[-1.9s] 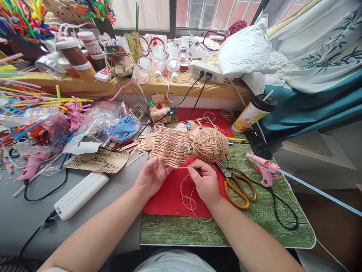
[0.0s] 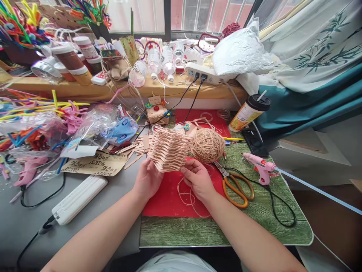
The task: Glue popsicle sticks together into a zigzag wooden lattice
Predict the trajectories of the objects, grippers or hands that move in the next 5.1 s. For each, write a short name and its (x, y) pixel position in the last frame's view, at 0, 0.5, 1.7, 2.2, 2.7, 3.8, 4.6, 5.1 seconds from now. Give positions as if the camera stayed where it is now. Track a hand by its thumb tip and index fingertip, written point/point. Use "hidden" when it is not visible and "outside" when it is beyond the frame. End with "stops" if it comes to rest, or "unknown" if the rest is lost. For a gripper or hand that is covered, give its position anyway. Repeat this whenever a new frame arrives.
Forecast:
loose strand of jute twine: (186, 193) (185, 194) (185, 190) (184, 185) stops
left hand: (153, 155)/(159, 146) (157, 166)/(154, 144) (157, 159)/(162, 145) (153, 156)/(163, 145) (152, 154)/(169, 150) (147, 151)/(168, 150) (148, 153)/(166, 149) (149, 154)/(167, 153)

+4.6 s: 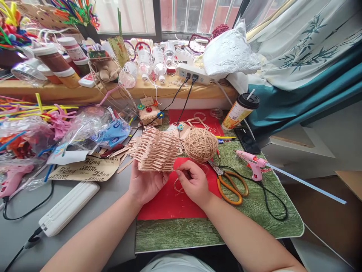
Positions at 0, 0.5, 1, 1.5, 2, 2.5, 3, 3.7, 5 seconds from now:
zigzag popsicle stick lattice: (156, 150) (158, 152) (159, 152) (160, 151) (163, 149) (166, 144) (153, 152) (156, 154) (162, 157)
loose strand of jute twine: (179, 184) (178, 186) (177, 187) (178, 188) (179, 189) (178, 184) (168, 192) (169, 192) (168, 199)
left hand: (139, 156)/(160, 151) (141, 156)/(161, 155) (146, 157)/(166, 159) (146, 156)/(171, 165) (146, 158)/(175, 168) (138, 153)/(148, 171) (152, 170)/(152, 164) (158, 175)/(160, 173) (150, 168)/(151, 165)
right hand: (177, 172)/(177, 173) (175, 173)/(175, 172) (175, 176)/(173, 174) (176, 174)/(173, 172) (177, 171)/(174, 169) (179, 162)/(180, 161) (165, 168)/(166, 166) (165, 176)/(159, 176) (179, 168)/(178, 169)

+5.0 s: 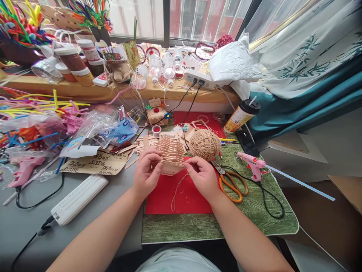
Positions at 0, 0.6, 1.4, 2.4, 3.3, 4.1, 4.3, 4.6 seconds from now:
zigzag popsicle stick lattice: (171, 153) (173, 154) (172, 155) (174, 158) (165, 164) stops
loose strand of jute twine: (176, 193) (177, 192) (177, 192) (177, 194) (169, 194) stops
left hand: (161, 163)/(161, 161) (160, 162)/(160, 160) (159, 162)/(158, 160) (160, 164)/(158, 163) (153, 185)/(156, 185) (155, 184)/(158, 184) (153, 183)/(157, 183) (156, 183)/(158, 183)
right hand: (186, 164)/(185, 166) (189, 167)/(188, 167) (186, 171)/(186, 171) (183, 173)/(186, 173) (187, 173)/(188, 176) (186, 167)/(186, 171) stops

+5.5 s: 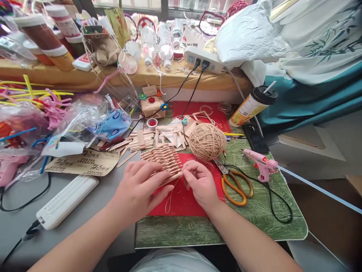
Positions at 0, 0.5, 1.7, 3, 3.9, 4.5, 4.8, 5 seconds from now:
zigzag popsicle stick lattice: (163, 162) (171, 160) (167, 163) (162, 164) (166, 162) (163, 165) (163, 165) (160, 162)
loose strand of jute twine: (169, 199) (177, 203) (173, 200) (170, 202) (173, 201) hidden hidden hidden
left hand: (167, 183)/(168, 176) (180, 178)/(178, 177) (157, 179)/(153, 179) (154, 180)/(148, 173) (171, 181)/(168, 182) (164, 183)/(162, 183) (162, 183)/(160, 183) (158, 180)/(155, 182)
right hand: (184, 169)/(185, 173) (186, 174)/(185, 178) (187, 171)/(187, 174) (177, 185)/(177, 188) (179, 184)/(177, 185) (181, 187)/(178, 187) (180, 186)/(177, 187) (180, 182)/(178, 183)

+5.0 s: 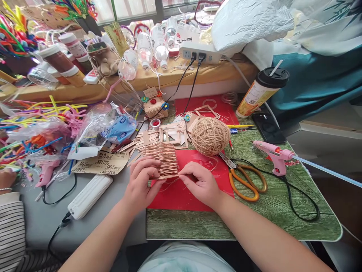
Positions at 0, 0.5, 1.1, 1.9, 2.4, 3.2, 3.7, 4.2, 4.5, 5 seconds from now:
left hand: (160, 177)/(157, 178) (155, 176)/(151, 177) (148, 183)/(146, 184) (152, 182)/(157, 180) (157, 182)/(158, 180) (154, 181)/(152, 177) (144, 179)/(146, 177) (143, 182)/(143, 184) (142, 183)/(143, 184) (138, 183)/(139, 183)
right hand: (181, 177)/(179, 178) (184, 171)/(183, 173) (179, 172)/(180, 174) (180, 177)/(181, 180) (178, 182)/(180, 183) (175, 185)/(178, 186) (175, 185)/(178, 186) (176, 182)/(178, 182) (175, 183)/(178, 184) (172, 184)/(172, 184)

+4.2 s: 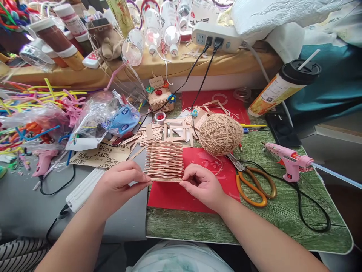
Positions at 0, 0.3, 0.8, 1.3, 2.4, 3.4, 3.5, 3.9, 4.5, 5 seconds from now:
zigzag popsicle stick lattice: (165, 161) (165, 161) (163, 162) (172, 163) (153, 164) (159, 164) (159, 164) (160, 163) (159, 163) (168, 160)
left hand: (146, 180)/(146, 183) (145, 181)/(145, 183) (140, 181)/(142, 181) (148, 178)/(153, 178) (155, 188)/(152, 188) (150, 187)/(149, 187) (150, 187)/(149, 187) (149, 185)/(148, 185) (148, 185)/(146, 186) (158, 186)/(156, 185)
right hand: (181, 183)/(184, 183) (180, 185)/(183, 185) (177, 185)/(177, 185) (183, 189)/(181, 194) (162, 184)/(161, 189) (188, 171)/(182, 172) (188, 170)/(182, 171) (188, 174)/(180, 172) (182, 177)/(181, 177) (182, 182)/(181, 183)

